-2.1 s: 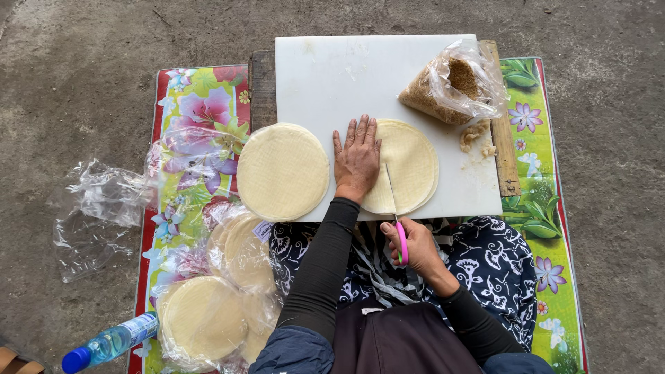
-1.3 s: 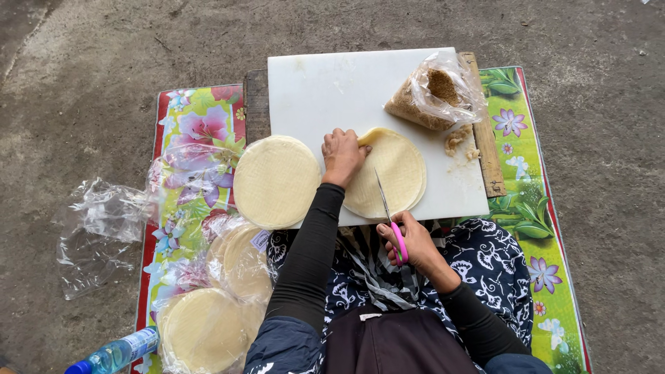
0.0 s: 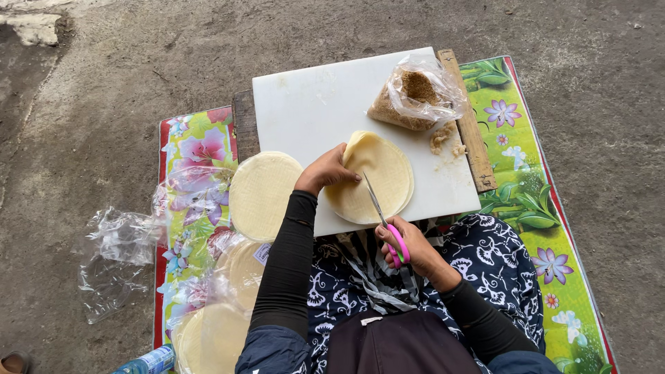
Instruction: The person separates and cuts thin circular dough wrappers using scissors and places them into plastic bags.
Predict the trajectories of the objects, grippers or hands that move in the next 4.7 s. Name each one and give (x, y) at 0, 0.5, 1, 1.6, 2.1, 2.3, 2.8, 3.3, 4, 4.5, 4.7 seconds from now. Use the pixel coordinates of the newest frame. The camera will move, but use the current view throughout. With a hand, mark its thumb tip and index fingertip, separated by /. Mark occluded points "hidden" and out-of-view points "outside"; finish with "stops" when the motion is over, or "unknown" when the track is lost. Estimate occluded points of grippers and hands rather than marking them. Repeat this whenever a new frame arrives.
pink-handled scissors: (387, 224) (386, 222) (382, 215) (382, 218) (385, 214) (381, 206) (376, 202) (375, 203) (370, 191) stops
left hand: (361, 180)/(356, 152) (359, 179)/(350, 149) (360, 181)/(353, 153) (360, 181)/(353, 156) (353, 165)/(352, 156) (353, 166)/(352, 157) (355, 168)/(353, 161) (347, 154)/(347, 153) stops
right hand: (379, 228)/(379, 233) (378, 226)/(378, 227) (372, 218)/(374, 228) (370, 224)/(375, 230) (373, 218)/(377, 227) (370, 207)/(372, 218) (363, 206)/(368, 217) (363, 210)/(369, 217) (359, 193)/(365, 203) stops

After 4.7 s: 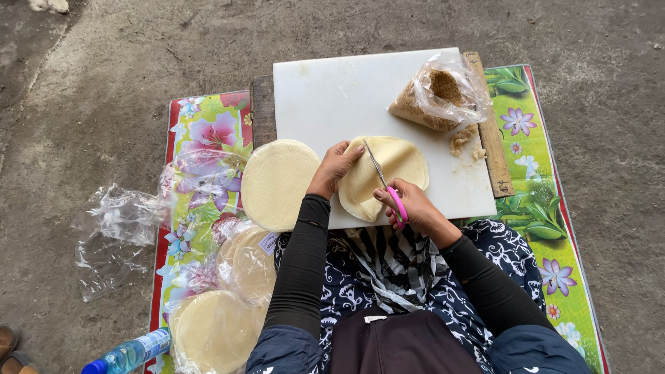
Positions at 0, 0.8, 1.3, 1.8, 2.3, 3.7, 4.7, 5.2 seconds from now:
pink-handled scissors: (387, 187) (382, 177) (388, 178) (493, 228) (568, 263) (569, 251) stops
stack of dough wrappers: (383, 173) (384, 172) (384, 172) (382, 175) (379, 172) (396, 162) (399, 164) (398, 159)
left hand: (362, 147)/(364, 148) (362, 146)/(363, 147) (360, 144)/(361, 145) (361, 143)/(360, 144) (357, 144)/(355, 141) (312, 82)/(305, 77) (383, 137)/(372, 129) (379, 125)/(370, 124)
right hand: (377, 190)/(381, 197) (371, 181)/(378, 192) (376, 183)/(381, 189) (478, 222)/(495, 200) (578, 240)/(573, 244) (570, 231)/(570, 239) stops

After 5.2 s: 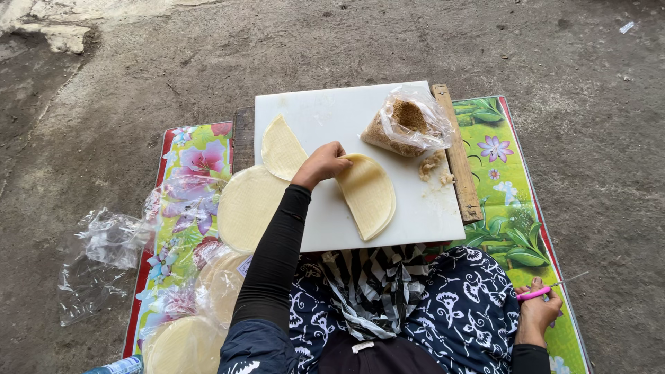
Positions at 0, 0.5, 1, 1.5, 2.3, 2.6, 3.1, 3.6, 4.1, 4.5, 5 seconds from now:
pink-handled scissors: (544, 290) (546, 294) (475, 270) (372, 293) (359, 276) (354, 272) (355, 272) (355, 268) stops
stack of dough wrappers: (369, 194) (349, 198) (339, 210) stops
left hand: (349, 162)/(341, 161) (317, 187)/(317, 178) (303, 214)/(288, 202) (305, 223)/(285, 206) (305, 223)/(289, 204) (306, 225)/(290, 206) (292, 233)/(273, 220) (325, 236)/(322, 223) (320, 230)/(317, 221) stops
right hand: (541, 270)/(547, 278) (548, 273)/(555, 282) (466, 271)/(468, 247) (367, 298)/(363, 291) (350, 282)/(351, 275) (347, 279)/(349, 272) (346, 279)/(352, 272) (348, 273)/(353, 269) (347, 273)/(354, 270) (348, 274)/(351, 275) (347, 271)/(353, 269)

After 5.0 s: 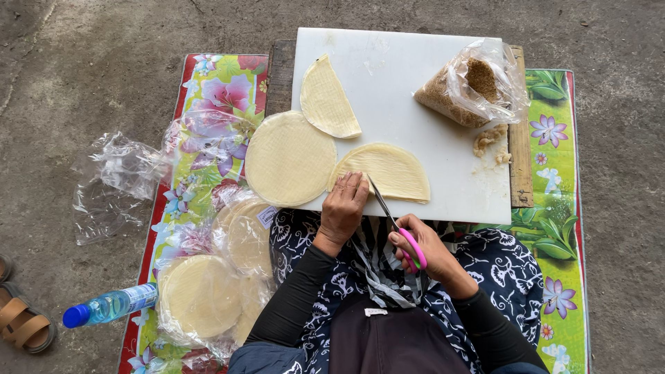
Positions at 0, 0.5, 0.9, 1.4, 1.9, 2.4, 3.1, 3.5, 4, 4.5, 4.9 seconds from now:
pink-handled scissors: (399, 230) (391, 218) (391, 219) (388, 206) (387, 205) (382, 194) (379, 192) (378, 186) (378, 187) (420, 202) (467, 237)
left hand: (363, 190)/(364, 176) (363, 190)/(364, 177) (363, 189)/(363, 177) (363, 189)/(363, 177) (362, 188)/(362, 176) (361, 188)/(363, 174) (362, 188)/(362, 173) (363, 188)/(362, 173) (362, 186)/(362, 172) (349, 198)/(352, 188) (360, 200)/(357, 181)
right hand: (390, 234)/(393, 233) (383, 222)/(385, 228) (383, 224)/(386, 230) (378, 210)/(383, 222) (378, 209)/(382, 218) (374, 198)/(378, 210) (369, 197)/(379, 210) (366, 189)/(378, 203) (366, 192)/(380, 203) (411, 206)/(408, 214) (462, 243)/(452, 242)

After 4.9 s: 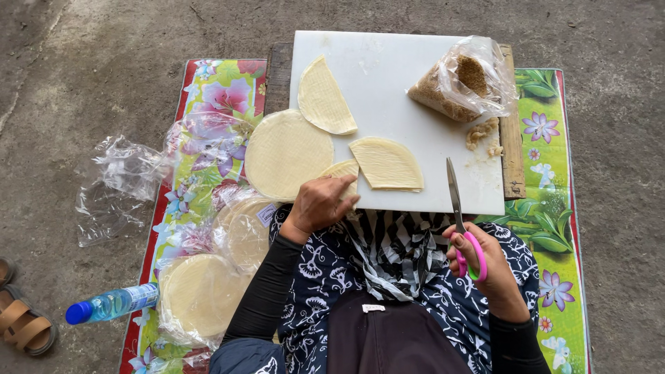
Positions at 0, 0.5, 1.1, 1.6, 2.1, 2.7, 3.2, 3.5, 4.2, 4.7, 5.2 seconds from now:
pink-handled scissors: (461, 230) (470, 248) (458, 253) (457, 255) (453, 255) (449, 258) (426, 255) (412, 254) (409, 232) stops
stack of dough wrappers: (387, 164) (392, 167) (392, 169) (393, 168) (403, 165) (396, 155) (399, 161) stops
left hand: (357, 196)/(353, 177) (382, 160)/(382, 132) (383, 158)/(381, 141) (380, 161)/(380, 144) (396, 158)/(392, 139) (387, 154)/(382, 133) (384, 167)/(386, 141) (386, 167)/(387, 138) (385, 172)/(389, 143) (379, 166)/(384, 139) (379, 167)/(384, 142)
right hand: (456, 235)/(447, 236) (465, 254)/(456, 253) (450, 257)/(444, 257) (449, 260)/(442, 259) (444, 262)/(439, 260) (437, 265)/(434, 262) (419, 262)/(413, 259) (410, 258)/(401, 257) (400, 235)/(402, 233) (397, 238)/(404, 233) (394, 237)/(404, 233)

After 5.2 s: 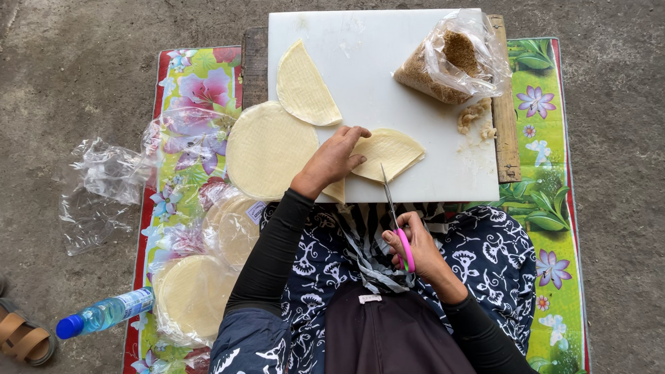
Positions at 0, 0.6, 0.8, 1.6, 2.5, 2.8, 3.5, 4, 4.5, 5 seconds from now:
pink-handled scissors: (397, 228) (400, 229) (400, 229) (396, 221) (395, 213) (393, 204) (394, 201) (392, 197) (395, 203) (398, 204)
left hand: (365, 161)/(368, 134) (377, 183)/(378, 174) (373, 184)/(378, 176) (373, 187)/(378, 177) (372, 182)/(376, 173) (373, 184)/(378, 173) (374, 184)/(377, 173) (374, 180)/(372, 165) (373, 141)/(364, 136) (375, 149)/(371, 143)
right hand: (384, 232)/(395, 226) (389, 233)/(396, 228) (388, 233)/(394, 230) (386, 223)/(386, 224) (387, 215)/(384, 225) (384, 206)/(384, 217) (382, 201)/(387, 215) (380, 198)/(386, 211) (384, 207)/(387, 216) (385, 208)/(388, 215)

